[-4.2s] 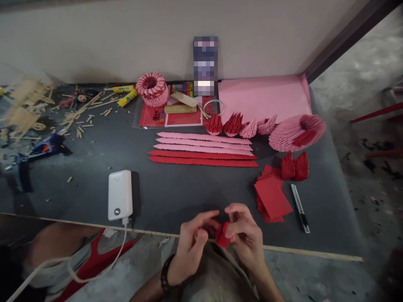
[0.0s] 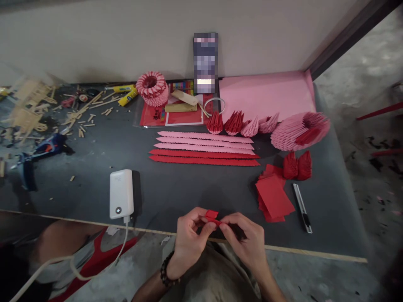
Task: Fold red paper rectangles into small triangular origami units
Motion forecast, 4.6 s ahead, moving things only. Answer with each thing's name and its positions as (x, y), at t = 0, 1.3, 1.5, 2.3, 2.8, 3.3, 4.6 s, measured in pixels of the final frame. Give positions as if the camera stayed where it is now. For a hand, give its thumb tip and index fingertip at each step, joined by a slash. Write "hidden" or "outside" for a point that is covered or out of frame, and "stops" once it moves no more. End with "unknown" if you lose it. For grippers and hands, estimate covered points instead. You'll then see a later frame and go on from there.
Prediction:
left hand: (218, 222)/(215, 219) (216, 215)/(219, 217) (216, 215)/(218, 217) (216, 219)/(216, 207) (219, 222)/(218, 224) (217, 220)/(219, 220) (212, 218)/(212, 217)
right hand: (223, 225)/(222, 226) (224, 224)/(219, 221) (225, 228)/(217, 221) (224, 218)/(221, 216) (225, 219)/(221, 221) (225, 216)/(221, 220) (219, 223)/(219, 216)

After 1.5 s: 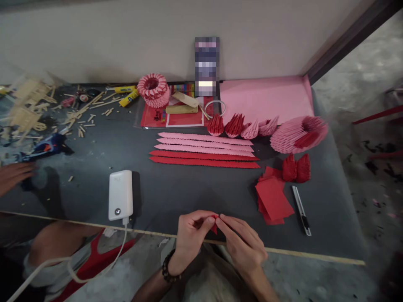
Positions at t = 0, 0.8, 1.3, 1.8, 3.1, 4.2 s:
left hand: (217, 217)/(219, 218) (216, 221)/(216, 209) (219, 224)/(218, 225) (217, 222)/(220, 222) (213, 220)/(212, 219) (214, 223)/(214, 221)
right hand: (225, 230)/(218, 223) (224, 220)/(221, 218) (225, 221)/(222, 223) (225, 218)/(221, 222) (219, 225)/(220, 217) (219, 225)/(218, 220)

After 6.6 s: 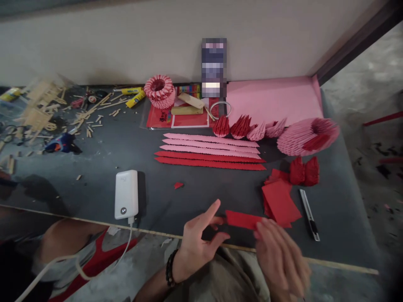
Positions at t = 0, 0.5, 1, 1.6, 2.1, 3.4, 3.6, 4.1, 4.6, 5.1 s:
red origami paper piece: (244, 221) (219, 222) (221, 218) (223, 216) (232, 224) (223, 225) (226, 224) (223, 219) (223, 216) (225, 225)
left hand: (224, 231)/(221, 204) (215, 225)/(217, 224) (213, 217)/(205, 201) (212, 214)/(213, 211) (219, 224)/(218, 227) (218, 227)/(224, 231) (219, 225)/(220, 229) (215, 218)/(212, 221) (219, 217)/(207, 204) (223, 222)/(217, 234)
right hand: (258, 233)/(260, 224) (234, 226)/(233, 225) (233, 219)/(241, 210) (236, 216)/(243, 205) (223, 225)/(238, 206) (224, 228)/(226, 235) (223, 231)/(224, 234) (222, 225)/(222, 231) (222, 223)/(221, 229) (237, 229)/(235, 216)

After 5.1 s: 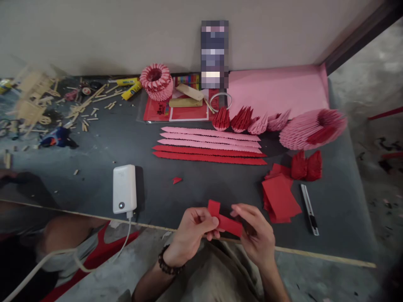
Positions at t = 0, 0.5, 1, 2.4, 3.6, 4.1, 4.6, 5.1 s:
red origami paper piece: (223, 221) (224, 220) (224, 217) (224, 238) (215, 216) (215, 222) (214, 222) (217, 218)
left hand: (221, 217)/(215, 228) (226, 227)/(221, 234) (225, 224)/(219, 233) (219, 228)/(231, 228) (218, 216)/(220, 217) (219, 217)/(221, 219) stops
right hand: (236, 224)/(233, 211) (231, 228)/(229, 227) (228, 218)/(231, 219) (227, 232)/(224, 235) (222, 223)/(224, 219) unknown

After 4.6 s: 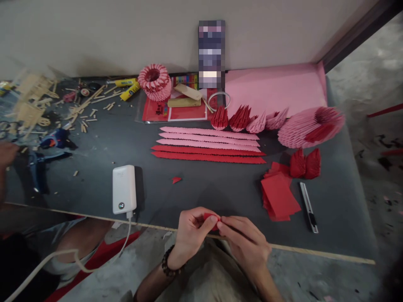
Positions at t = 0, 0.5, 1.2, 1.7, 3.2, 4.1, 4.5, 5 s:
red origami paper piece: (213, 221) (216, 217) (216, 213) (215, 216) (216, 221) (221, 218) stops
left hand: (218, 216)/(220, 220) (219, 218)/(221, 218) (220, 218)/(221, 219) (218, 224)/(217, 228) (216, 215)/(218, 217) (217, 218)/(222, 217) (221, 221)/(224, 220) (222, 222)/(224, 221)

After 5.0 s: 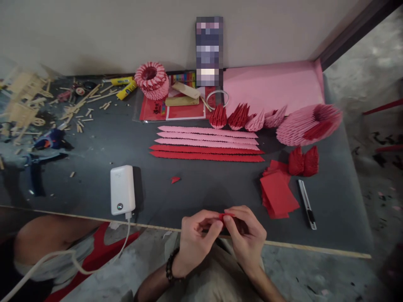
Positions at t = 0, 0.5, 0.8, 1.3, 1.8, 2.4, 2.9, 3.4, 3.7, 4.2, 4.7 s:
red origami paper piece: (175, 180) (175, 180) (175, 180) (175, 180) (175, 180) (175, 180) (175, 180) (175, 180) (175, 180) (214, 212) (213, 212)
left hand: (222, 221)/(224, 220) (220, 219)/(221, 217) (220, 221)/(221, 219) (217, 222)/(220, 220) (221, 225)/(219, 216) (212, 219)/(223, 220) unknown
right hand: (226, 217)/(225, 215) (226, 227)/(219, 224) (226, 221)/(226, 215) (226, 223)/(223, 219) (226, 226)/(221, 222) (223, 223)/(222, 223) (234, 218)/(232, 214) (232, 217)/(232, 215) (232, 215)/(229, 211) (230, 217)/(228, 213) (223, 220)/(219, 217)

